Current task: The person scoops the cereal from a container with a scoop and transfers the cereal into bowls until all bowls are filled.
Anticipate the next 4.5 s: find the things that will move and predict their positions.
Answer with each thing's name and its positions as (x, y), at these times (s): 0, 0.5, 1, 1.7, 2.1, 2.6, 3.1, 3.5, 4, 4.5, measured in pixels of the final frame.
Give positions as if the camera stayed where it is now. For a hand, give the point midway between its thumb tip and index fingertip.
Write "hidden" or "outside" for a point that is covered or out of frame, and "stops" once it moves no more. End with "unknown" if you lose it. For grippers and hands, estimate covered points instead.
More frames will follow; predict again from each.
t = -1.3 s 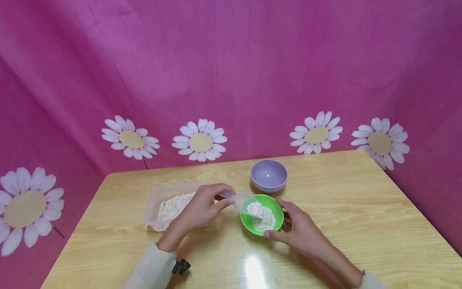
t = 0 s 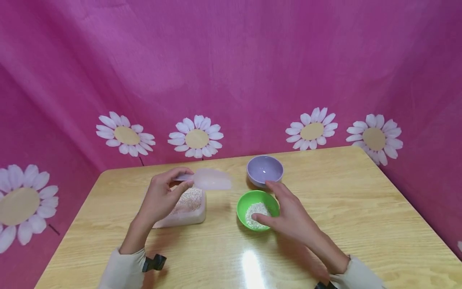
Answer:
translucent plastic scoop: (206, 179) (173, 179) (158, 186) (154, 191) (163, 195) (179, 200) (176, 199) (166, 192) (157, 188) (175, 184)
left hand: (198, 177) (169, 178) (153, 185) (150, 188) (161, 191) (176, 194) (173, 193) (161, 189) (151, 186) (168, 182)
right hand: (260, 196) (234, 193) (212, 195) (201, 199) (201, 197) (201, 197) (203, 196) (212, 191) (243, 186) (265, 188)

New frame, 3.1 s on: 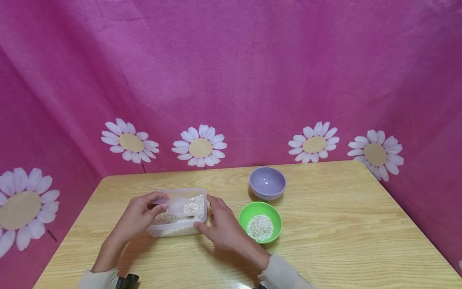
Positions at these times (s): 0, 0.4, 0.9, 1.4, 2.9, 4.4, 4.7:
translucent plastic scoop: (178, 206) (167, 200) (159, 195) (177, 191) (242, 205) (199, 195) (182, 195)
left hand: (175, 201) (163, 196) (153, 193) (171, 189) (237, 197) (190, 192) (175, 193)
right hand: (205, 205) (215, 199) (246, 196) (268, 198) (268, 218) (247, 203) (232, 203)

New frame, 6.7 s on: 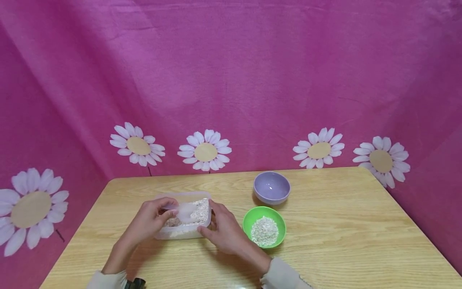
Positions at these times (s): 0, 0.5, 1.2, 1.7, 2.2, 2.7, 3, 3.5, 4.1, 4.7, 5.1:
translucent plastic scoop: (186, 212) (178, 207) (170, 198) (200, 193) (226, 196) (240, 204) (243, 207) (246, 211) (242, 201) (239, 205) (239, 211)
left hand: (183, 207) (173, 202) (165, 195) (193, 190) (219, 193) (233, 198) (237, 201) (241, 205) (237, 196) (234, 199) (232, 205)
right hand: (207, 209) (210, 207) (229, 204) (254, 204) (272, 209) (276, 217) (273, 220) stops

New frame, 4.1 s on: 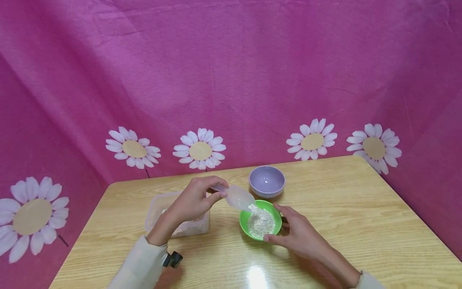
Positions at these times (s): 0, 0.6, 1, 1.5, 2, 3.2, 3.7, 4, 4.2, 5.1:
translucent plastic scoop: (236, 197) (234, 200) (234, 206) (232, 208) (226, 205) (163, 203) (161, 206) (168, 210) (173, 212) (178, 209)
left hand: (231, 191) (228, 195) (227, 201) (227, 202) (222, 200) (159, 200) (158, 203) (166, 206) (172, 208) (174, 205)
right hand: (269, 216) (269, 216) (268, 216) (269, 216) (267, 213) (209, 206) stops

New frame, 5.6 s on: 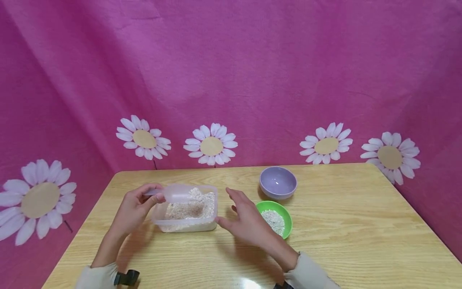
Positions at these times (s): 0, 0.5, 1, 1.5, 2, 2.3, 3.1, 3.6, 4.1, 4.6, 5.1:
translucent plastic scoop: (175, 193) (188, 190) (223, 190) (239, 199) (249, 202) (247, 197) (236, 197) (202, 194) (170, 198) (166, 204) (169, 209)
left hand: (170, 191) (182, 189) (215, 187) (232, 194) (245, 197) (242, 191) (230, 192) (196, 192) (167, 194) (163, 199) (168, 203)
right hand: (225, 199) (252, 200) (276, 204) (280, 214) (279, 218) (279, 218) (278, 215) (257, 205) (228, 205) (215, 203) (214, 204)

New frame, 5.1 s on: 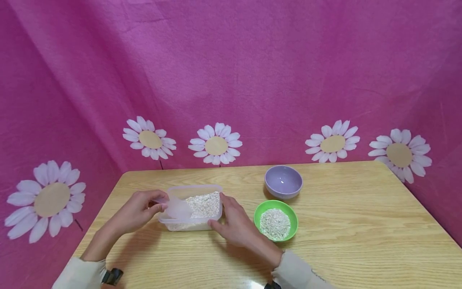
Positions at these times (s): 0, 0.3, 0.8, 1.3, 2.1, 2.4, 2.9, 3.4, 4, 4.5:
translucent plastic scoop: (175, 208) (179, 209) (194, 207) (192, 207) (181, 197) (180, 195) (186, 188) (218, 184) (244, 196) (257, 206)
left hand: (174, 202) (179, 203) (193, 203) (190, 203) (176, 193) (175, 191) (180, 186) (211, 181) (238, 192) (253, 200)
right hand: (219, 203) (219, 203) (218, 203) (219, 202) (225, 198) (230, 197) (263, 196) (286, 200) (283, 213) (285, 218)

